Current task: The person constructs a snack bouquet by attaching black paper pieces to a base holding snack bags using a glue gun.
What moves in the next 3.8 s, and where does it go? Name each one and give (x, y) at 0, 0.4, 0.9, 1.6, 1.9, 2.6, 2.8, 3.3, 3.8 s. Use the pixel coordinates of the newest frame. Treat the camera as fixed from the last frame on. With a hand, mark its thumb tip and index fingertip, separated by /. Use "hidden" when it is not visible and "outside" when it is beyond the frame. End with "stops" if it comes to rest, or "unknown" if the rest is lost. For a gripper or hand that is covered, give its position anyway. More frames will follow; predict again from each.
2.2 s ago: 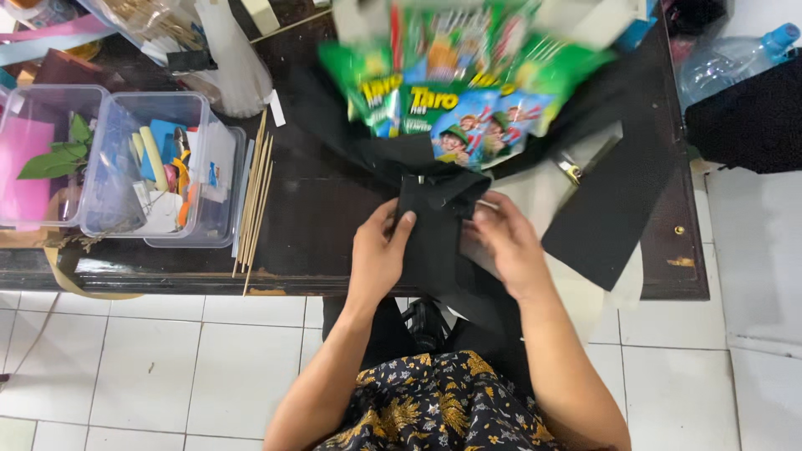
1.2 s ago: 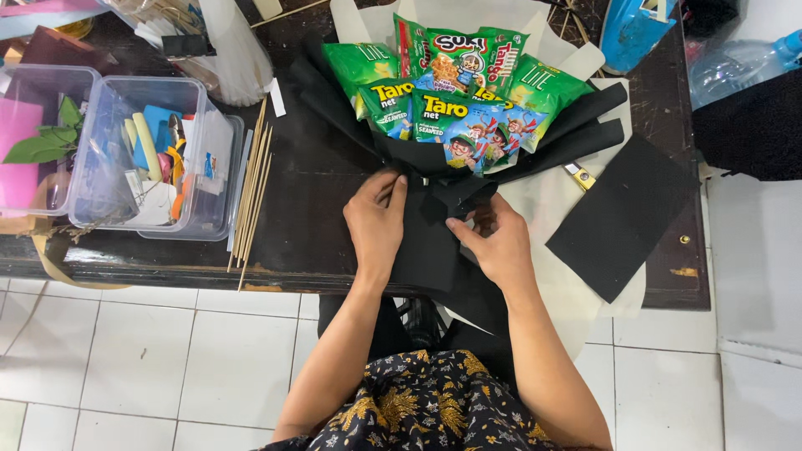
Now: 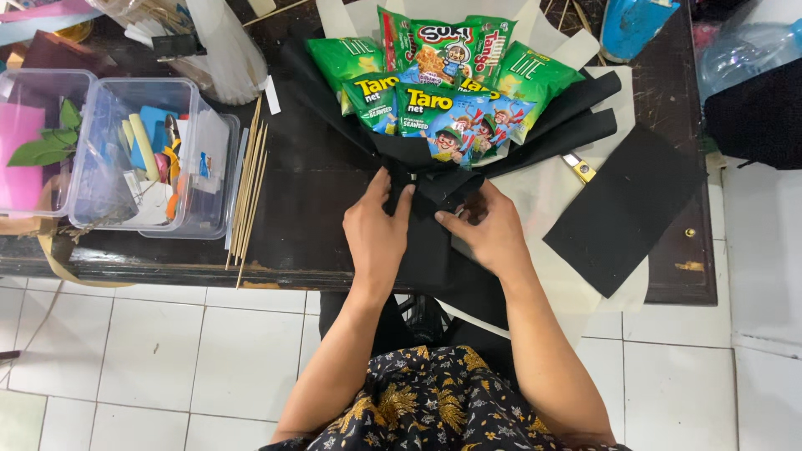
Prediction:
snack bouquet wrapped in black and cream paper: (432, 125) (431, 124) (442, 124) (425, 129) (422, 126) (402, 125) (401, 128) (407, 124) (407, 124)
small piece of tape: hidden hidden outside (671, 22) (416, 255) (380, 172) (376, 186) (377, 185) (379, 177)
left hand: (409, 192)/(385, 176) (406, 196)/(387, 179) (409, 199)/(394, 182) (403, 200)/(390, 184) (405, 195)/(392, 177) (401, 196)/(384, 178) (400, 199)/(380, 176) (399, 200)/(380, 173) (396, 204)/(359, 168)
right hand: (438, 222)/(454, 209) (455, 222)/(465, 213) outside (664, 28)/(664, 31) (428, 256)/(425, 257) (401, 167)/(403, 153) (394, 183)/(396, 169) (392, 183)/(397, 176) (402, 179)/(400, 172)

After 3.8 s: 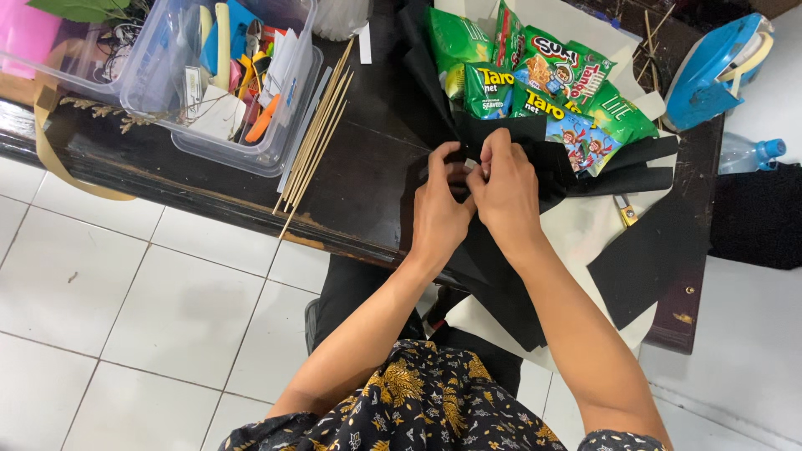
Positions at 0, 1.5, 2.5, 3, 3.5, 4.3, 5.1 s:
snack bouquet wrapped in black and cream paper: (520, 123) (526, 123) (539, 136) (544, 130) (551, 134) (543, 128) (525, 133)
small piece of tape: (471, 164) hidden hidden hidden (532, 177) stops
left hand: (483, 195)/(457, 149) (487, 188)/(487, 169) (489, 187)/(492, 167) (491, 195)/(505, 179) (496, 161)/(508, 130) (475, 171)/(481, 186) (493, 187)/(445, 154)
right hand: (482, 173)/(489, 165) (507, 170)/(508, 157) (514, 214)/(509, 181) (528, 226)/(523, 206) (572, 163)/(575, 168) (610, 164)/(616, 154) (520, 233)/(510, 228)

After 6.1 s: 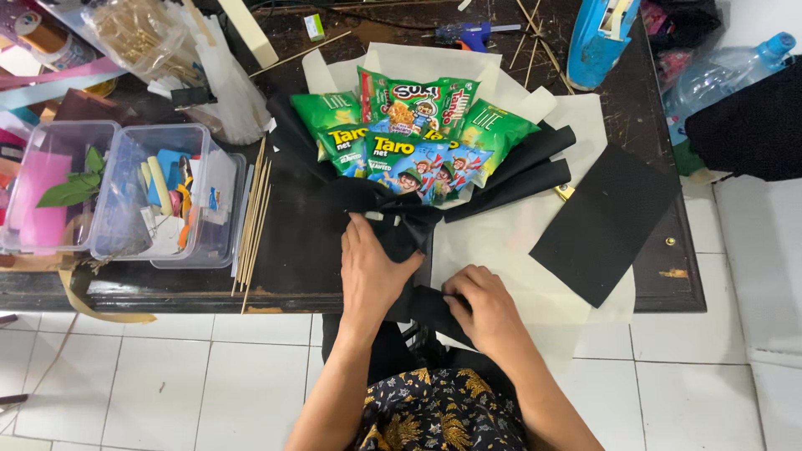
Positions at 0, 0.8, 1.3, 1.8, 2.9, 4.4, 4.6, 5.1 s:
snack bouquet wrapped in black and cream paper: (403, 169) (404, 169) (400, 168) (402, 168) (408, 176) (407, 190) stops
folded black paper strip: (441, 313) (514, 188) (514, 188) (507, 219) (496, 222) (334, 244) (337, 241) (321, 232)
left hand: (424, 262)/(356, 217) (387, 206)/(363, 168) (372, 201)/(358, 168) (337, 229)/(269, 210) (429, 273)/(362, 223) (363, 267)/(349, 252) (357, 253)/(346, 243) (339, 249)/(269, 240)
right hand: (448, 304)/(448, 300) (444, 197)/(437, 168) (465, 191)/(459, 168) (502, 231)/(550, 207) (492, 234)/(498, 217) (378, 254)/(373, 221) (392, 284)/(409, 248) (399, 300)/(376, 275)

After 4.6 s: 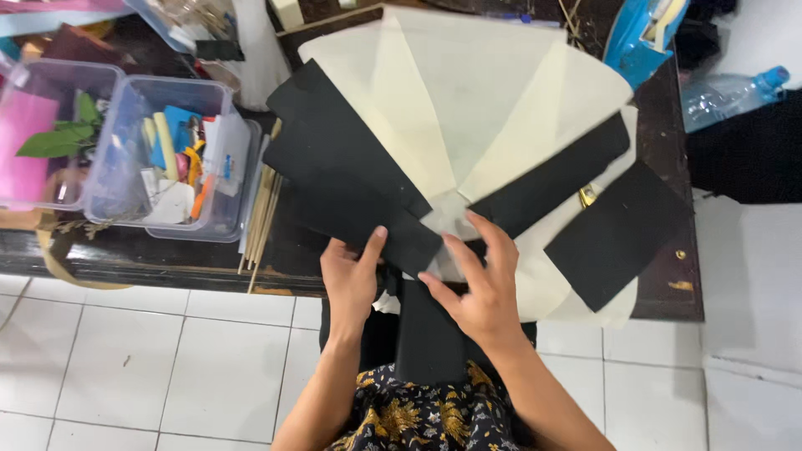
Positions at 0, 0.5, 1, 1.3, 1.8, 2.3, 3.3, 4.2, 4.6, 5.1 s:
snack bouquet wrapped in black and cream paper: (449, 175) (447, 176) (443, 176) (437, 181) (437, 184) (451, 173) (462, 173) (455, 159) (447, 148) (447, 147)
folded black paper strip: (363, 225) (349, 215) (338, 213) (329, 212) (342, 213) (352, 212) (352, 198) (354, 201) (355, 198) (355, 195)
left hand: (378, 239)/(364, 227) (360, 234)/(286, 217) (401, 245)/(359, 206) (396, 245)/(362, 211) (411, 248)/(369, 213) (413, 241)/(374, 208) (414, 245)/(381, 209) (425, 232)/(390, 201) stops
right hand: (419, 276)/(443, 240) (423, 292)/(403, 264) (432, 285)/(438, 272) (429, 285)/(437, 270) (436, 280)/(440, 275) (505, 266)/(513, 270) (493, 274)/(490, 283) (593, 51)/(586, 57) (524, 35)/(519, 12) (542, 10)/(562, 23)

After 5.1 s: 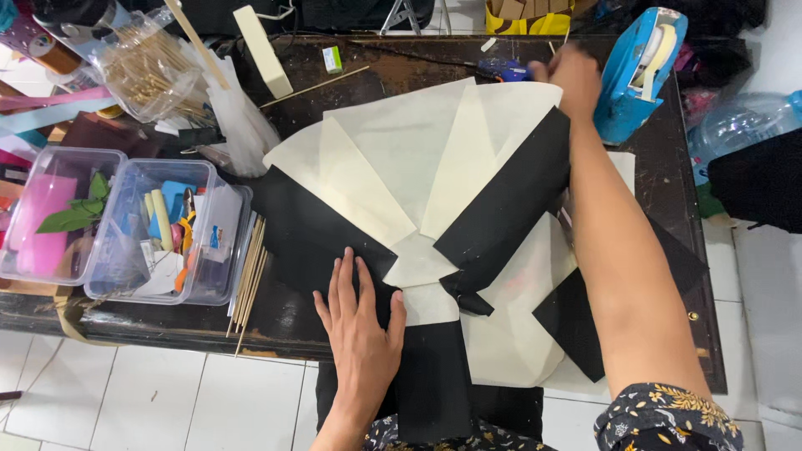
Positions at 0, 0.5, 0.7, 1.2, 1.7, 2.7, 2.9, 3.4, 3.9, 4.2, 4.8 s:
snack bouquet wrapped in black and cream paper: (416, 219) (415, 218) (418, 220) (404, 230) (398, 238) (401, 232) (394, 236) (403, 228) (414, 217) (414, 229) (396, 231)
folded black paper strip: (326, 269) (322, 267) (323, 271) (325, 289) (321, 266) (319, 267) (314, 264) (321, 272) (323, 270) (323, 277) (315, 269)
blue hot glue gun: (508, 71) (537, 62) (578, 37) (472, 211) (444, 250) (375, 184) (355, 164) outside (463, 134) (429, 222) (326, 198)
left hand: (397, 301)/(364, 266) (397, 302)/(365, 266) (399, 303)/(366, 266) (400, 305)/(351, 273) (396, 295)/(356, 255) (376, 287)/(332, 259) (375, 287)/(328, 261) (381, 292)/(335, 266) (382, 290)/(337, 262) (382, 289)/(335, 263) (373, 289)/(331, 261)
right hand: (525, 62)/(548, 74) (516, 72)/(533, 89) (569, 27)/(577, 33) (473, 256)/(461, 215) (424, 271)/(438, 259) (587, 99)/(572, 87) (345, 205)/(355, 177) (506, 55)/(492, 53) unknown

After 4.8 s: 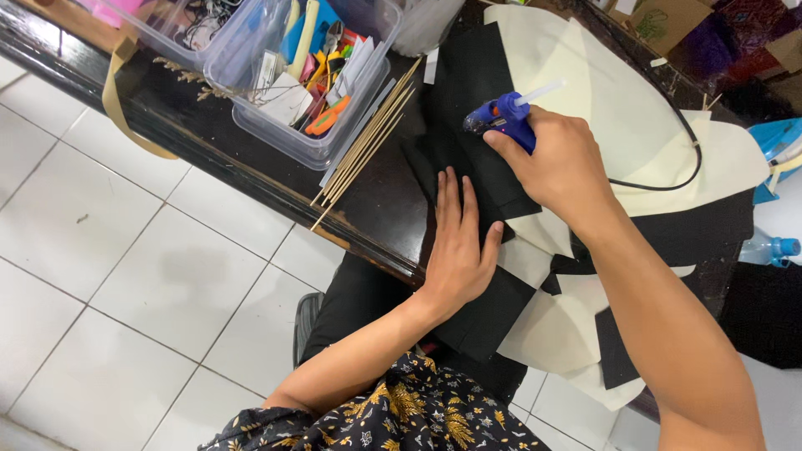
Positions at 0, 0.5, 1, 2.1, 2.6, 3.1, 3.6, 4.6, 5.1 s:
snack bouquet wrapped in black and cream paper: (564, 188) (562, 185) (561, 184) (563, 187) (560, 182) (563, 189) (573, 202) (549, 192) (537, 179)
folded black paper strip: (445, 182) (442, 181) (442, 183) (441, 182) (442, 182) (447, 181) (455, 176) (468, 169) (486, 178)
blue hot glue gun: (501, 119) (488, 109) (489, 104) (494, 109) (519, 160) (551, 213) (652, 197) (596, 97) (544, 108)
left hand: (499, 229)/(465, 182) (498, 227)/(462, 184) (499, 227)/(459, 183) (491, 228)/(459, 183) (484, 231)/(460, 184) (490, 227)/(466, 184) (509, 243)/(496, 205) (448, 139)/(438, 114) (440, 144)/(451, 146)
right hand: (488, 130)/(519, 150) (482, 130)/(513, 137) (488, 127)/(516, 134) (482, 131)/(522, 140) (508, 185)/(553, 186) (542, 235)/(590, 248) (634, 214)/(636, 250) (582, 112)/(578, 145) (533, 126)/(553, 159)

